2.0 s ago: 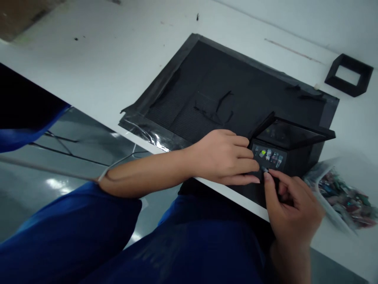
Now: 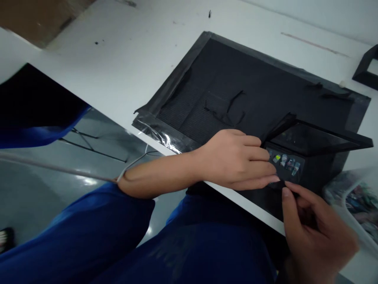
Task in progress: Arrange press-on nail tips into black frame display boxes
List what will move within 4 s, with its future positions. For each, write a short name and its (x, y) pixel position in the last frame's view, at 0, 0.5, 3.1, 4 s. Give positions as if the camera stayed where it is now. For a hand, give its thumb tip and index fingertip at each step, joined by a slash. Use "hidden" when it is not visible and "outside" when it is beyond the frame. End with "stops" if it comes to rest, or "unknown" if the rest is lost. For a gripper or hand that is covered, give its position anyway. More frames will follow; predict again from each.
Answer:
left hand: (276, 182)/(267, 170) (270, 193)/(271, 171) (278, 208)/(325, 210) (278, 210)/(282, 209)
right hand: (284, 193)/(287, 185) (281, 192)/(279, 187) (362, 216)/outside (290, 191)/(297, 197)

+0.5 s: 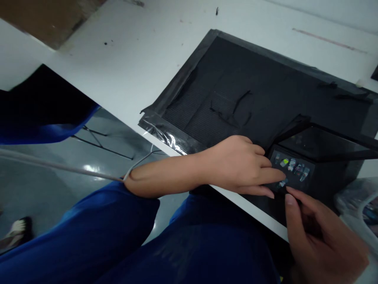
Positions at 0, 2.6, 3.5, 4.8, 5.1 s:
left hand: (278, 199)/(279, 176) (290, 220)/(348, 229) (290, 223)/(294, 222) (286, 201)/(292, 205) (287, 214)/(279, 213)
right hand: (289, 198)/(288, 193) outside (301, 199)/(310, 208) (276, 208)/(297, 193) (284, 212)/(295, 198)

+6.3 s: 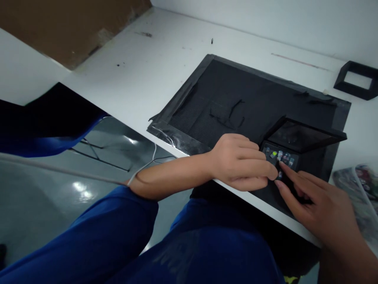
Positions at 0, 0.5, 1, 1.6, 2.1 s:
purple patterned press-on nail tip: (281, 174) (278, 173) (276, 172) (276, 171) (277, 167)
left hand: (269, 173)/(271, 176) (266, 167)/(276, 176) (261, 175)/(267, 184) (274, 190)/(260, 180) (277, 180)/(250, 176)
right hand: (280, 182)/(280, 163) (278, 181)/(281, 163) (281, 187)/(281, 174) (281, 191)/(279, 178) (286, 184)/(284, 172)

